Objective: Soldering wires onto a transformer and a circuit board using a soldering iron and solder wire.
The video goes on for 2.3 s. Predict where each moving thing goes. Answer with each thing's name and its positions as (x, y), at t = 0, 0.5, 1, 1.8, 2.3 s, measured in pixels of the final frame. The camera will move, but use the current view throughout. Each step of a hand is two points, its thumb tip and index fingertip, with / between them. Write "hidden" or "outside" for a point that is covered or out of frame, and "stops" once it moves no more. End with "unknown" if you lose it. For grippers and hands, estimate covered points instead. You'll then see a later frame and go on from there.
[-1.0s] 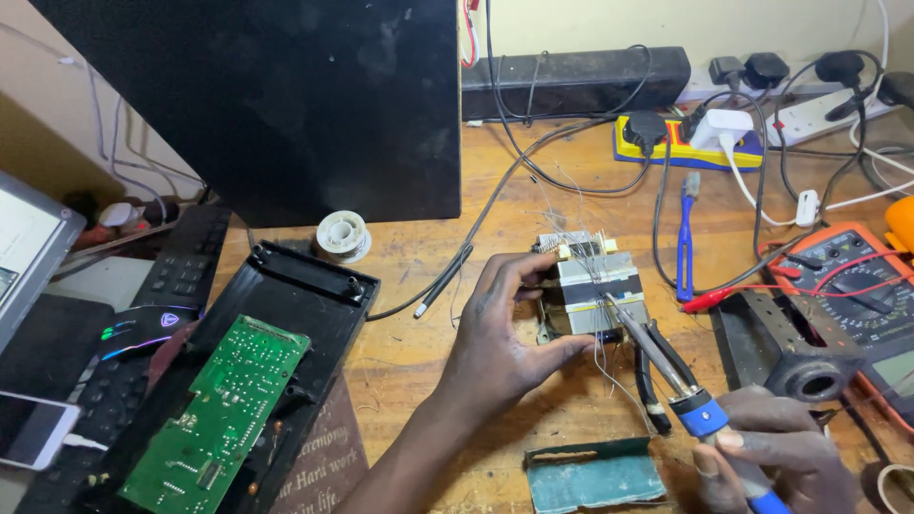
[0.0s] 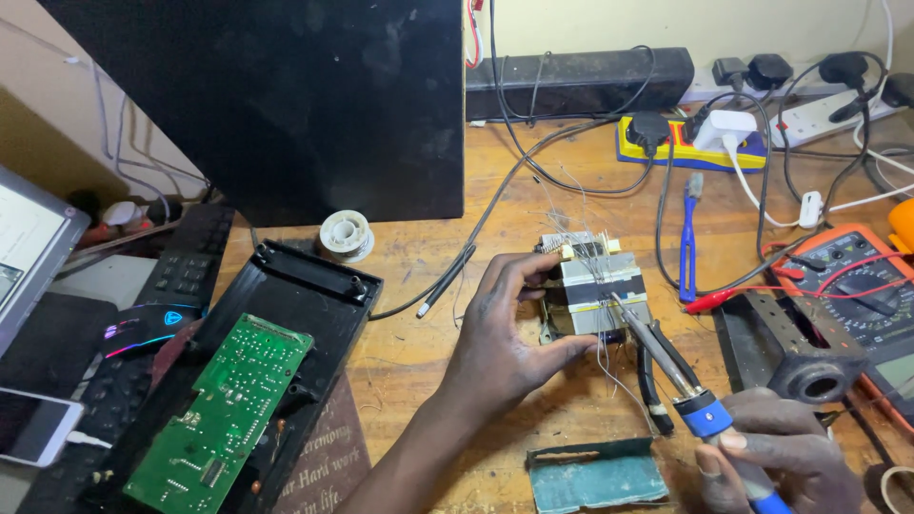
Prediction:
blue-handled soldering iron: (703, 414) (696, 413) (708, 416) (736, 399) (780, 394)
left hand: (596, 344)/(559, 258) (597, 345)/(560, 257) (597, 344)/(561, 257) (581, 332)/(557, 248) (628, 324)/(570, 253)
right hand: (704, 448)/(736, 443) (694, 444)/(724, 442) (710, 451)/(745, 449) (738, 436)/(778, 427) (780, 434)/(829, 425)

